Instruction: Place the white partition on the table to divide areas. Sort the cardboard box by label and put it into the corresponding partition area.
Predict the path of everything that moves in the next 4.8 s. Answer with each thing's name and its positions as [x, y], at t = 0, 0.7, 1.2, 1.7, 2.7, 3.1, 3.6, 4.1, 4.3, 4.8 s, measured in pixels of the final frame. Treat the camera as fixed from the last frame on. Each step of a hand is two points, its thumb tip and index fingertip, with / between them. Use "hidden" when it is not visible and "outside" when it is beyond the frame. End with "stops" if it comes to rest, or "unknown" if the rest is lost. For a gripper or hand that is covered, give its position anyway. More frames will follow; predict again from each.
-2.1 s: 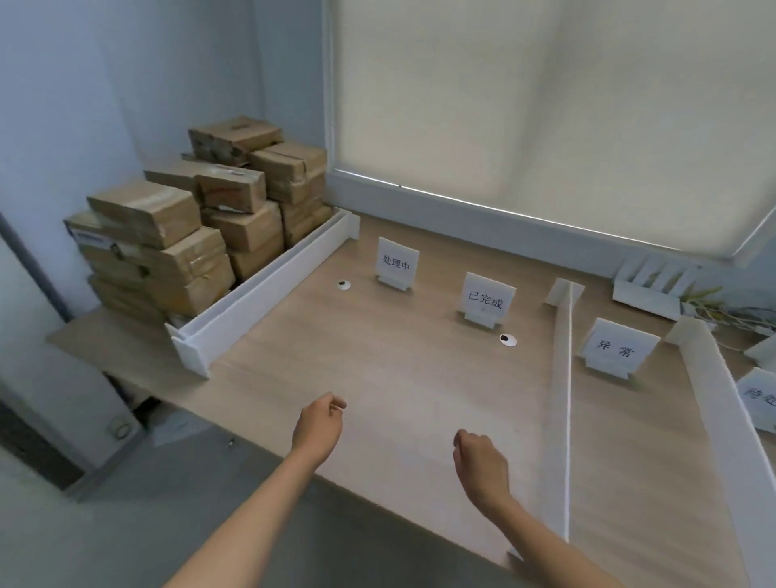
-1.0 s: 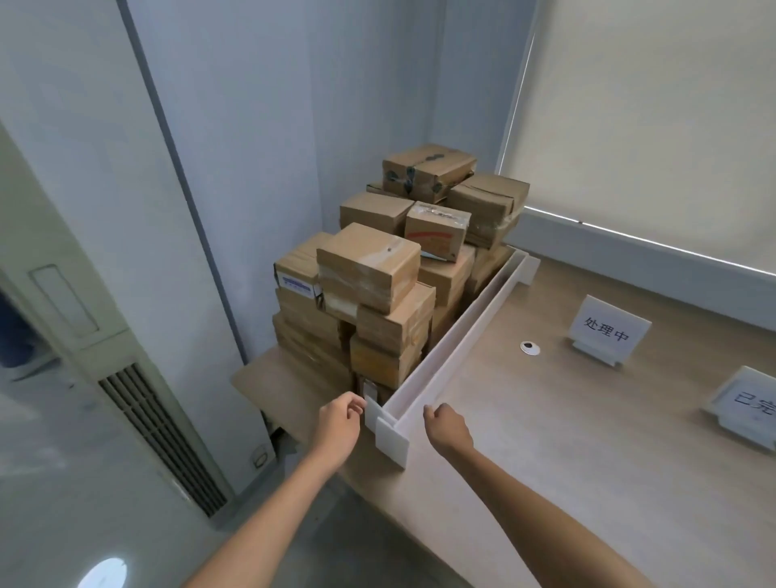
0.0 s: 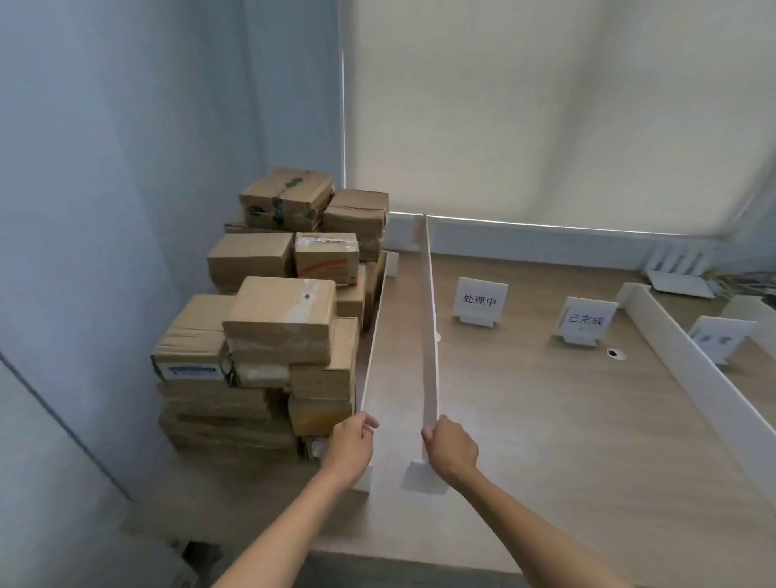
white partition: [430, 333] [552, 348] [573, 379] [576, 389] stops
white partition: [372, 346] [372, 346] [372, 346] [372, 346] [367, 356] [392, 353] [450, 374] [462, 385] [471, 392] [471, 392]
cardboard box with clear tape and green note: [281, 319] [281, 319] [281, 319] [281, 319] [281, 319] [281, 319] [281, 319] [281, 319] [281, 319] [306, 317]
left hand: [362, 423]/[377, 423] [462, 444]/[477, 446] [506, 443]/[520, 444] [488, 443]/[501, 443] [299, 471]/[310, 462] [327, 460]/[340, 456] [347, 470]/[363, 467] [312, 435]/[325, 427] [242, 356]/[233, 338] [240, 320]/[248, 336]
right hand: [434, 429]/[436, 435] [577, 459]/[579, 465] [630, 488]/[629, 491] [636, 475]/[645, 474] [343, 448]/[359, 468] [404, 447]/[408, 462] [455, 482]/[458, 495] [461, 438]/[469, 452] [412, 363]/[409, 371] [340, 309]/[352, 322]

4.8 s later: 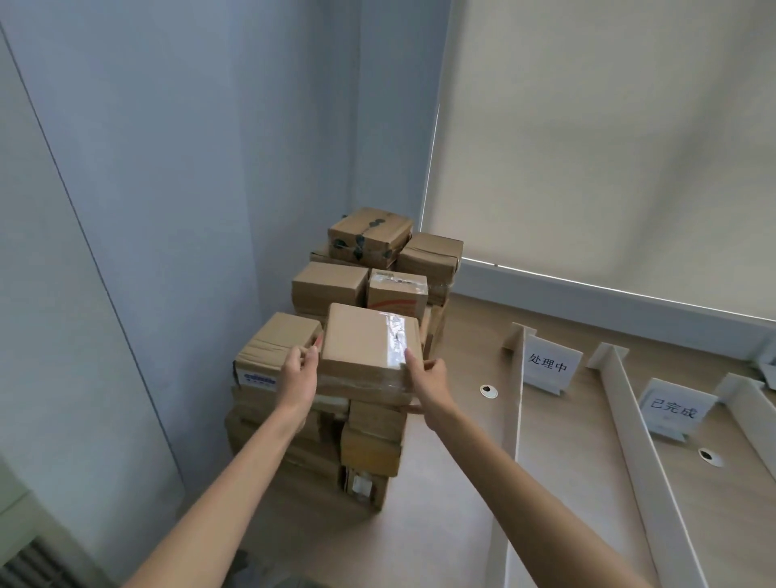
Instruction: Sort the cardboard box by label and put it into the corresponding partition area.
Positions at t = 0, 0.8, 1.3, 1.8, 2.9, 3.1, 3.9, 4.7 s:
cardboard box with clear tape and green note: [370, 352] [539, 366] [576, 400] [580, 425] outside outside outside outside
left hand: [314, 346]/[318, 361] [518, 369]/[518, 334] [552, 415]/[526, 367] [582, 453]/[526, 412] outside outside outside outside
right hand: [404, 350]/[413, 365] [550, 361]/[559, 345] [676, 423]/[618, 404] [596, 452]/[610, 437] outside outside outside outside

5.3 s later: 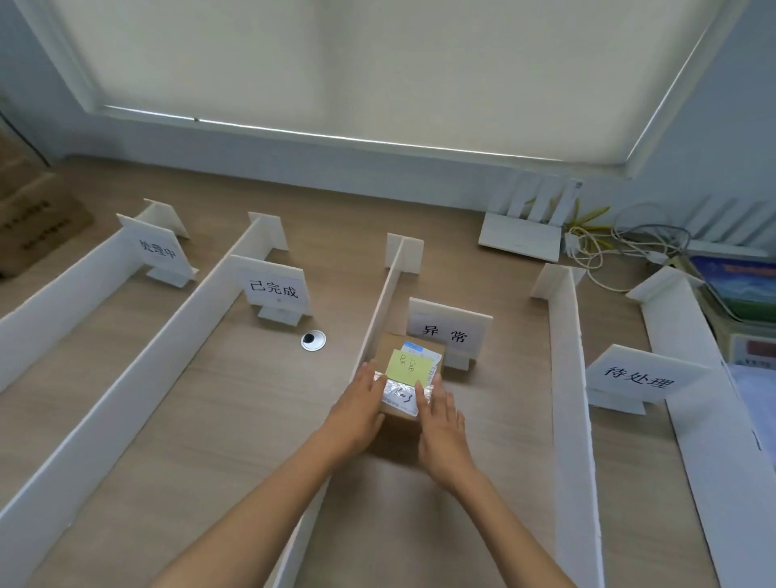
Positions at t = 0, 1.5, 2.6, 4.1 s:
left hand: [380, 408]/[384, 369] outside outside outside
right hand: [434, 433]/[425, 379] outside outside outside

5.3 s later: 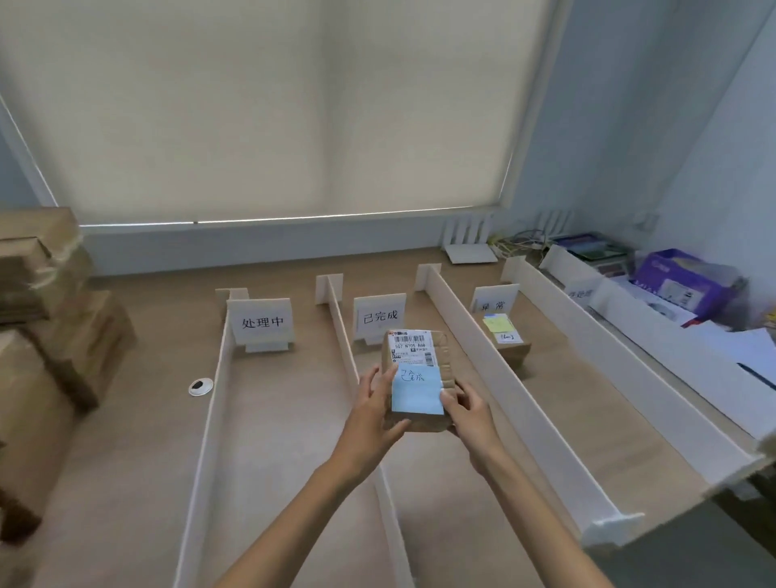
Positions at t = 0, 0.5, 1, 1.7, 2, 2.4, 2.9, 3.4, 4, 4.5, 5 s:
cardboard box with hole and blue note: [417, 378] [410, 402] [382, 367] [378, 355] stops
left hand: [409, 422]/[403, 365] [425, 438]/[420, 403] [396, 390]/[393, 361] [246, 434]/[255, 410] outside outside outside outside unknown
right hand: [441, 392]/[442, 376] [436, 419]/[424, 392] [410, 376]/[397, 368] [338, 393]/[328, 396] [113, 533]/[94, 549] outside outside outside outside outside outside

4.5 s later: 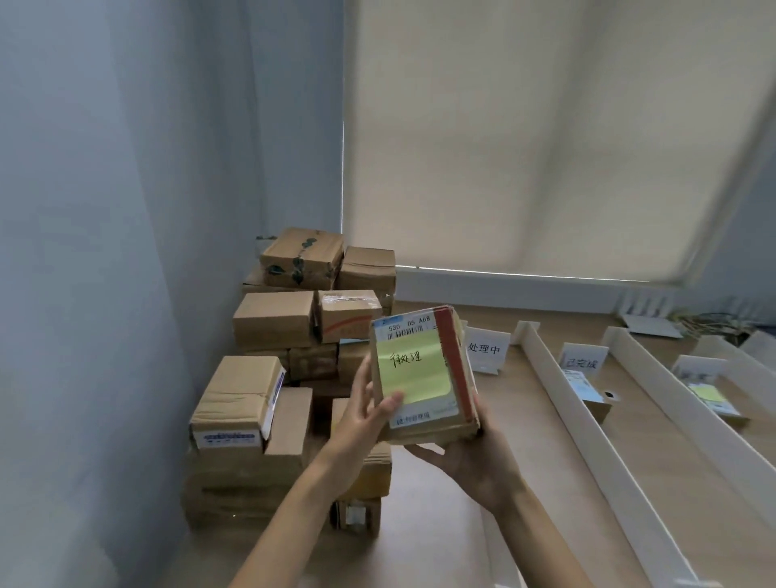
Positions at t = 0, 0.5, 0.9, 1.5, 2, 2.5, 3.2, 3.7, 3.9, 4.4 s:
cardboard box with red print and green note: [422, 373] [457, 399] [497, 414] outside outside outside outside outside outside outside
left hand: [412, 400]/[384, 356] [454, 415]/[416, 369] [493, 428]/[456, 376] outside/[769, 443] outside outside outside outside outside outside
right hand: [470, 392]/[428, 384] [480, 419]/[482, 393] [522, 443]/[527, 418] outside outside outside outside outside outside outside

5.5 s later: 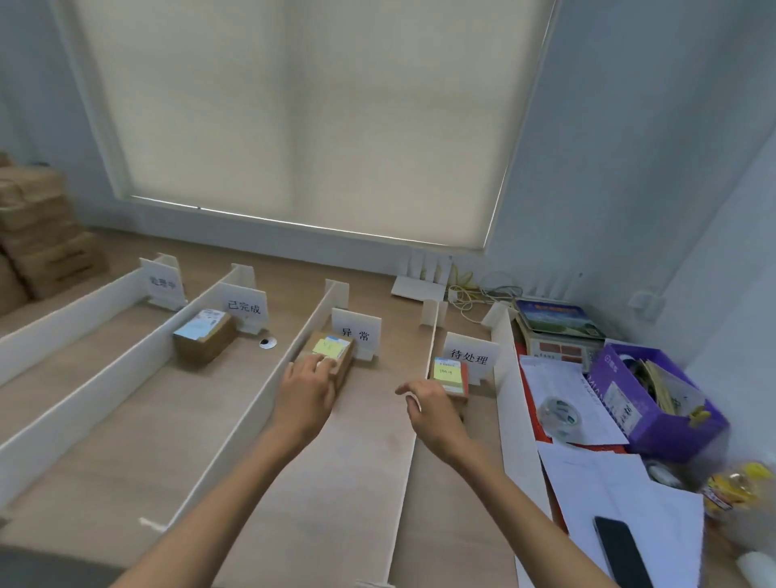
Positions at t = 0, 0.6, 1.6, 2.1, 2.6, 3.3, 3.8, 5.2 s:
left hand: [323, 388]/[331, 370] outside outside outside outside outside outside outside
right hand: [412, 397]/[396, 392] [83, 416]/[65, 418] outside outside outside outside outside outside

